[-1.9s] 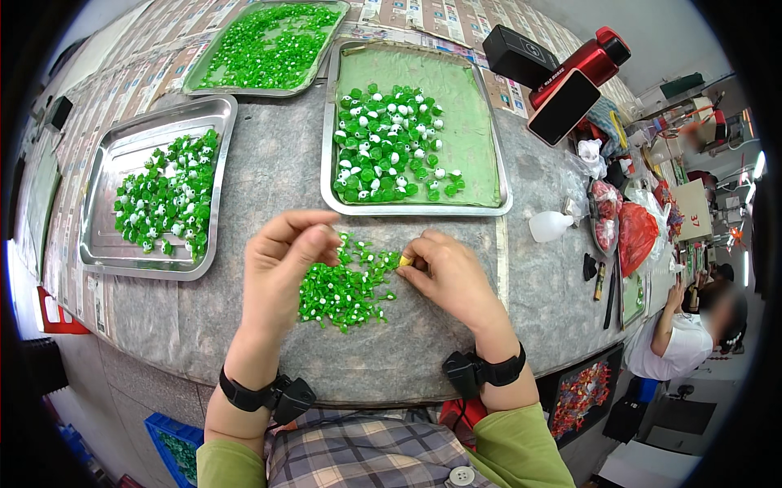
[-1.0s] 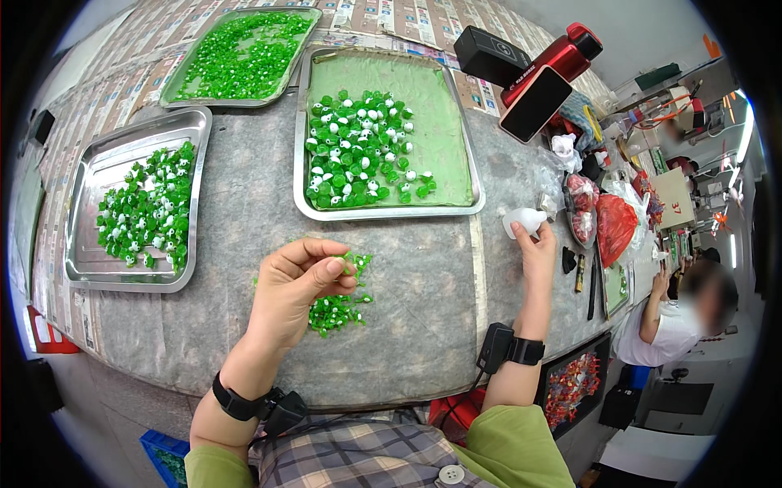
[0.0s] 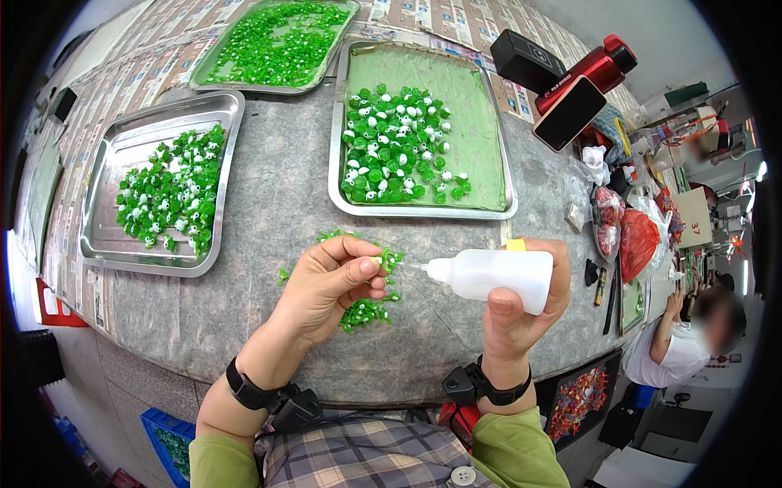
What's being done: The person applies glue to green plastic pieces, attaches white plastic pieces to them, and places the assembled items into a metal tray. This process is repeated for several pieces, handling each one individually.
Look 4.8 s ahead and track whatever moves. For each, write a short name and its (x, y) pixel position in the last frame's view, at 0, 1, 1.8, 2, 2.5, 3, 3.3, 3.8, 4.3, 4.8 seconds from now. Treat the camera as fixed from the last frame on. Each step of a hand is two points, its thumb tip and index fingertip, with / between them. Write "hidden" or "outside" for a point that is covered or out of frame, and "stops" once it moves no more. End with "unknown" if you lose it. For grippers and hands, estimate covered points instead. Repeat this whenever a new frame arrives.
white plastic glue bottle: (494, 277) (508, 275) (565, 212) (550, 233) (556, 235) stops
small green plastic figure body: (379, 261) (380, 258) (370, 252) (372, 251) (378, 256) (383, 261) (389, 272) (388, 272) (384, 269) (384, 277)
green and white plastic panda head: (462, 178) (462, 178) (462, 178) (462, 178) (471, 181) (437, 242) (405, 278) (411, 276) (412, 274) (407, 279)
right hand: (480, 303)/(517, 252) (505, 294)/(531, 248) (561, 225)/(568, 210) (546, 232)/(558, 217) (480, 197)/(478, 184) (438, 254)/(437, 230) (407, 285)/(408, 263) (414, 282)/(406, 262) (415, 280)/(410, 260) (410, 282)/(396, 259)

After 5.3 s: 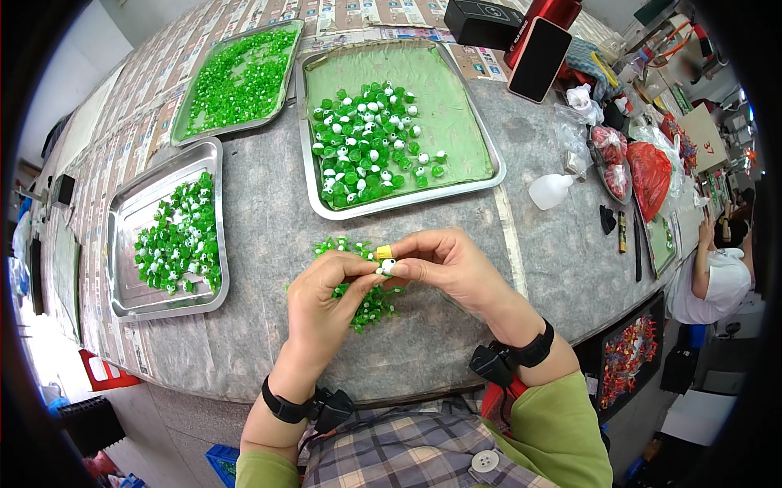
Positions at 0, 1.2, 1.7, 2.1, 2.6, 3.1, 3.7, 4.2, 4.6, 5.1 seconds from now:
white plastic glue bottle: (550, 190) (550, 190) (550, 190) (548, 189) (527, 198) (483, 259) (471, 262) (473, 251) (474, 258) (503, 236)
small green plastic figure body: hidden (390, 276) (356, 247) (358, 254) (354, 263) (364, 267) stops
left hand: (373, 277)/(367, 269) (368, 277)/(377, 259) (346, 250)/(357, 238) (344, 253)/(353, 241) (346, 264)/(351, 253) (355, 265)/(359, 259) (358, 267)/(362, 261) unknown
right hand: (398, 266)/(382, 254) (404, 283)/(406, 270) (595, 180)/(600, 171) (541, 196)/(553, 175) (507, 223)/(516, 176) (459, 306)/(502, 219) (466, 300)/(486, 234) (475, 285)/(494, 221) (484, 287)/(494, 229) (508, 255)/(520, 208)

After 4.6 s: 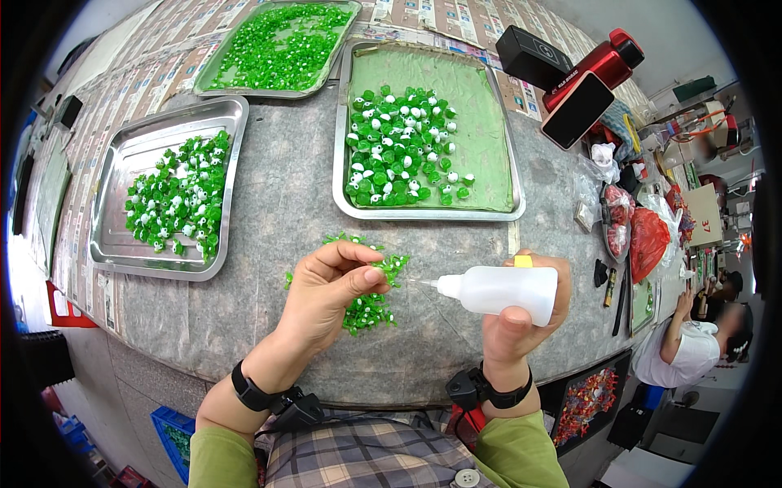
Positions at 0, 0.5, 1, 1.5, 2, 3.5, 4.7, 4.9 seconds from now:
white plastic glue bottle: (502, 292) (533, 277) (530, 278) (499, 293) (565, 228) (564, 239) stops
small green plastic figure body: (384, 270) (384, 270) (385, 271) (382, 267) (378, 264) (393, 281) stops
green and white plastic panda head: (468, 179) (468, 179) (468, 179) (468, 179) (468, 179) (404, 278) stops
right hand: (517, 323)/(519, 267) (537, 297)/(546, 253) (539, 293)/(545, 254) (493, 308)/(519, 269) (561, 234)/(574, 211) (413, 291)/(408, 264) (414, 290)/(409, 274) (413, 289)/(400, 267)

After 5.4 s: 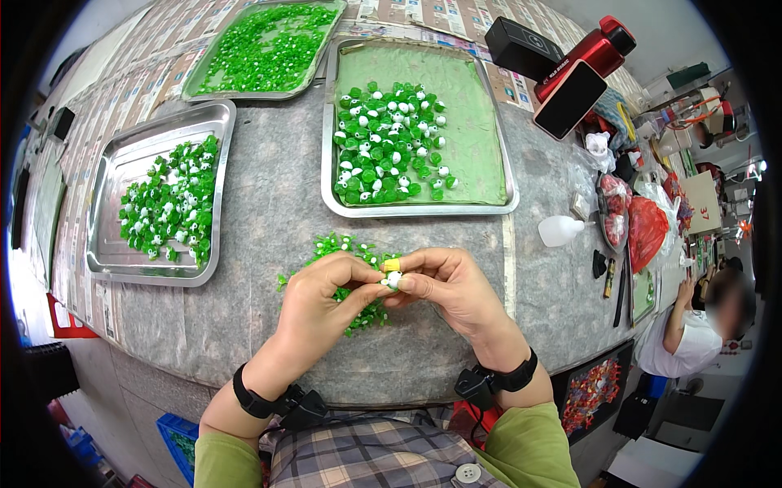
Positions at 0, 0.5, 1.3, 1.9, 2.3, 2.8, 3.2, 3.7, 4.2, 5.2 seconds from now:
white plastic glue bottle: (560, 231) (560, 231) (560, 231) (560, 231) (560, 231) (560, 231) (560, 227) (544, 254) (496, 289) (510, 282)
small green plastic figure body: (385, 282) (213, 202) hidden hidden hidden hidden hidden hidden hidden hidden
green and white plastic panda head: (395, 279) (218, 193) hidden hidden hidden hidden hidden hidden hidden hidden
pile of small green plastic pieces: (364, 312) (364, 312) (342, 287) (374, 287) stops
small green plastic figure body: hidden hidden hidden (429, 276) (421, 284) (375, 272) (364, 258) (376, 275) stops
left hand: (381, 287)/(375, 281) (206, 216)/(224, 200) (250, 215)/(279, 202) (281, 227)/(308, 221) (374, 288)/(379, 261) (368, 276)/(375, 263) (350, 255)/(362, 242) (365, 273)/(369, 266) stops
right hand: (405, 279)/(390, 268) (411, 267)/(412, 254) (405, 325)/(409, 306) (454, 268)/(459, 258) (435, 287)/(441, 273) (561, 230)/(572, 221) (550, 233)/(560, 222) (554, 287)/(563, 229) (474, 324)/(522, 258) (490, 311)/(535, 254)

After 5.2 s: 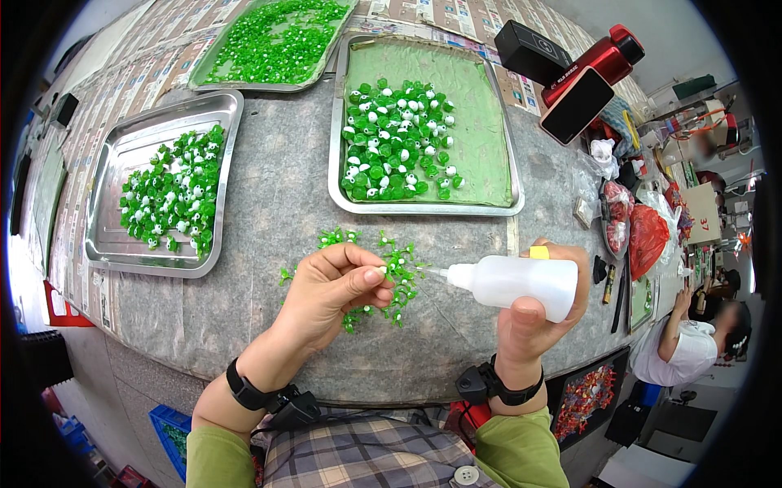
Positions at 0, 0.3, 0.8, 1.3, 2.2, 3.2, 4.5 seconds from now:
white plastic glue bottle: (518, 283) (502, 286) (570, 224) (560, 233) stops
green and white plastic panda head: (457, 182) (457, 182) (457, 182) (457, 182) (407, 278) (404, 274) hidden
left hand: (374, 268)/(379, 267) (372, 270)/(373, 257) (371, 265)/(369, 254) (367, 261)/(367, 251) (384, 280)/(387, 268) (381, 276)/(383, 266) (258, 210)/(276, 191)
right hand: (498, 311)/(542, 256) (489, 310)/(526, 256) (565, 234)/(576, 214) (587, 219)/(611, 207) (411, 289)/(410, 266) (414, 284)/(409, 261) (437, 263)/(440, 250)

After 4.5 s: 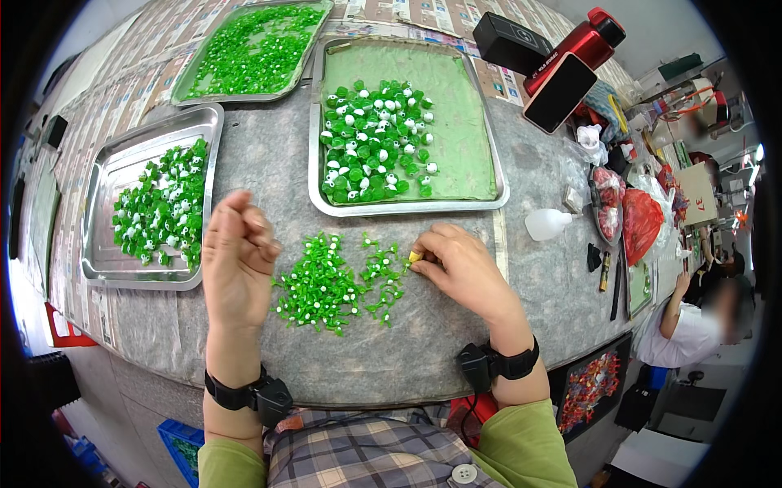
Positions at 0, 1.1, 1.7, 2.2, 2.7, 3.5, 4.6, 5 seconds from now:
white plastic glue bottle: (546, 223) (556, 213) (489, 280) (481, 279) (484, 271) (514, 270) (547, 225) (547, 225)
small green plastic figure body: hidden (363, 260) (363, 270) (365, 272) (363, 270) (363, 266) (363, 261) (377, 280)
green and white plastic panda head: (430, 168) (430, 168) (430, 168) (430, 168) (430, 168) (430, 168) (437, 164) (398, 261)
left hand: (236, 221)/(253, 202) (346, 261)/(358, 245) (349, 269)/(355, 265) (354, 270)/(359, 267) (353, 269)/(360, 268) (354, 268)/(354, 256) (352, 264)/(354, 255) (365, 281)/(372, 272)
right hand: (423, 261)/(425, 248) (542, 217)/(550, 200) (470, 315)/(514, 243) (454, 312)/(501, 246) (462, 303)/(508, 243) (519, 285)/(542, 238) (440, 172)/(441, 155) (409, 266)/(398, 242)

